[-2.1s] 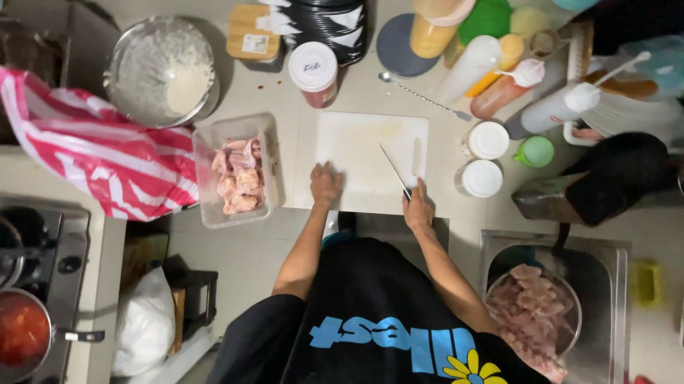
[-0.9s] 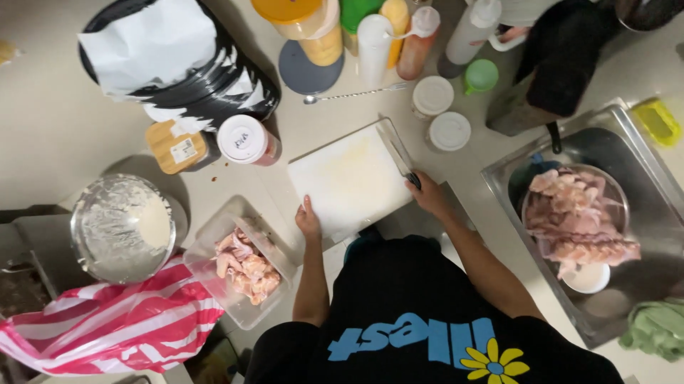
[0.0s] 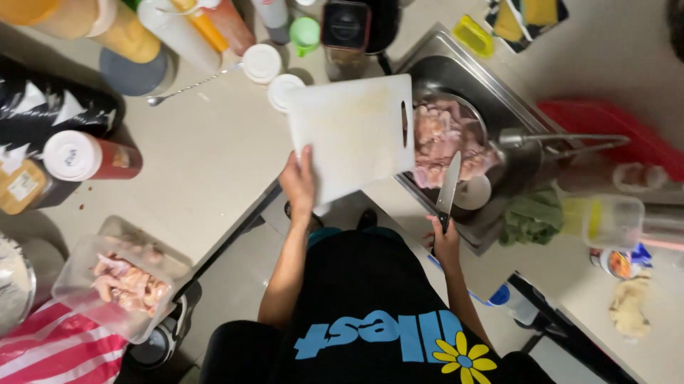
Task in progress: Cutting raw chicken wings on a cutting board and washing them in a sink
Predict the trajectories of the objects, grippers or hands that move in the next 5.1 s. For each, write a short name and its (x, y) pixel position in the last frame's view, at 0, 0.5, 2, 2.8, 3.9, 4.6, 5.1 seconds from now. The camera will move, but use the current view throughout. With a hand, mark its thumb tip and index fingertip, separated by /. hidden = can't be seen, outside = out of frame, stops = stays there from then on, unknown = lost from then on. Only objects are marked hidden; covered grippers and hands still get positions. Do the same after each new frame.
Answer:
white plastic cutting board: (352, 134) (417, 128) (274, 153) (180, 172) (217, 158) stops
black-handled kitchen knife: (448, 192) (459, 203) (405, 190) (162, 157) (232, 138) stops
left hand: (307, 150)/(308, 163) (384, 129)/(380, 142) (252, 174)/(260, 176) (187, 201)/(191, 206) (219, 233)/(226, 234) (305, 327)/(322, 327) (312, 304)/(328, 307)
right hand: (435, 218)/(432, 220) (434, 204)/(435, 210) (438, 198)/(436, 201) (268, 176)/(277, 166) (426, 181)/(429, 174) (420, 173)/(412, 162) (418, 171)/(415, 161)

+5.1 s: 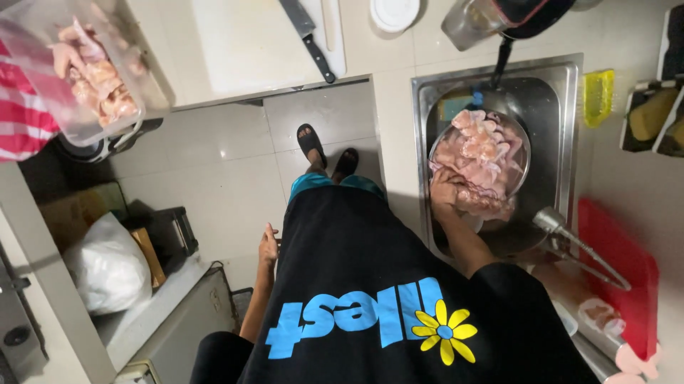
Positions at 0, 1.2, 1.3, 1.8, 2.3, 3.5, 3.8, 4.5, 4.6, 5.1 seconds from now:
bunch of raw chicken wings: (480, 134) (496, 122) (499, 120) (515, 146) (479, 137) (500, 129) (506, 134) (562, 168) (570, 184) (548, 204)
left hand: (266, 222)/(277, 232) (285, 246)/(287, 249) (286, 256)/(285, 260) (276, 242)/(274, 247) (272, 235)/(273, 240) (287, 254)/(286, 261) (289, 255)/(289, 259) (510, 171)/(516, 139) (539, 182)/(544, 155) (541, 201)/(519, 198)
right hand: (442, 175)/(447, 164) (476, 122)/(505, 104) (479, 124)/(502, 106) (503, 144)/(517, 131) (471, 144)/(490, 127) (478, 137)/(500, 130) (495, 138)/(506, 126) (552, 156)/(590, 145) (556, 171)/(591, 158) (590, 169)/(575, 174)

